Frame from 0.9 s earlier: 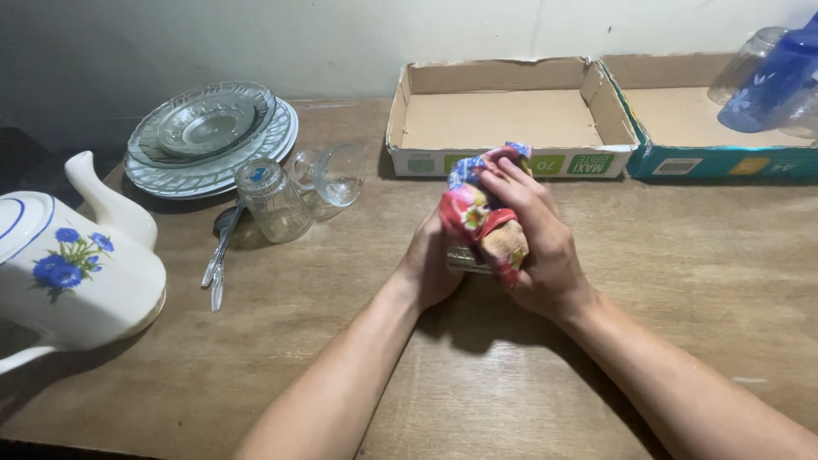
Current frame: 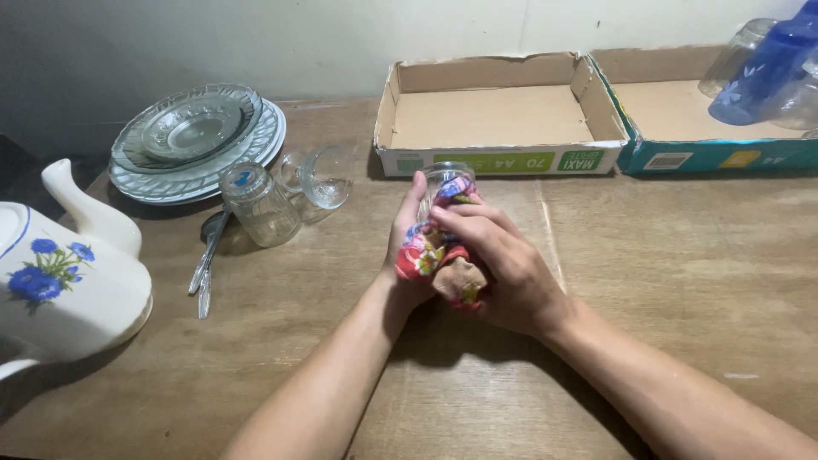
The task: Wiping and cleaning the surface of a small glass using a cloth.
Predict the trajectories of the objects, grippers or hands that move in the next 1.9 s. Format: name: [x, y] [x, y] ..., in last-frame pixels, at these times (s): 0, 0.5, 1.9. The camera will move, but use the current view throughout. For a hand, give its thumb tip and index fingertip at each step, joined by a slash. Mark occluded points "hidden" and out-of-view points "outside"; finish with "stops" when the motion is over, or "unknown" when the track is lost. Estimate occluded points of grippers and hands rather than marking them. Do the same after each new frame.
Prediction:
small clear drinking glass: [445, 207] [456, 221] [459, 228]
colorful floral cloth: [441, 249] [507, 191] [504, 200]
left hand: [417, 172]/[471, 185] [437, 175]/[478, 187] [446, 179]/[481, 195]
right hand: [427, 281]/[434, 212] [479, 195]/[493, 179] [473, 210]/[487, 189]

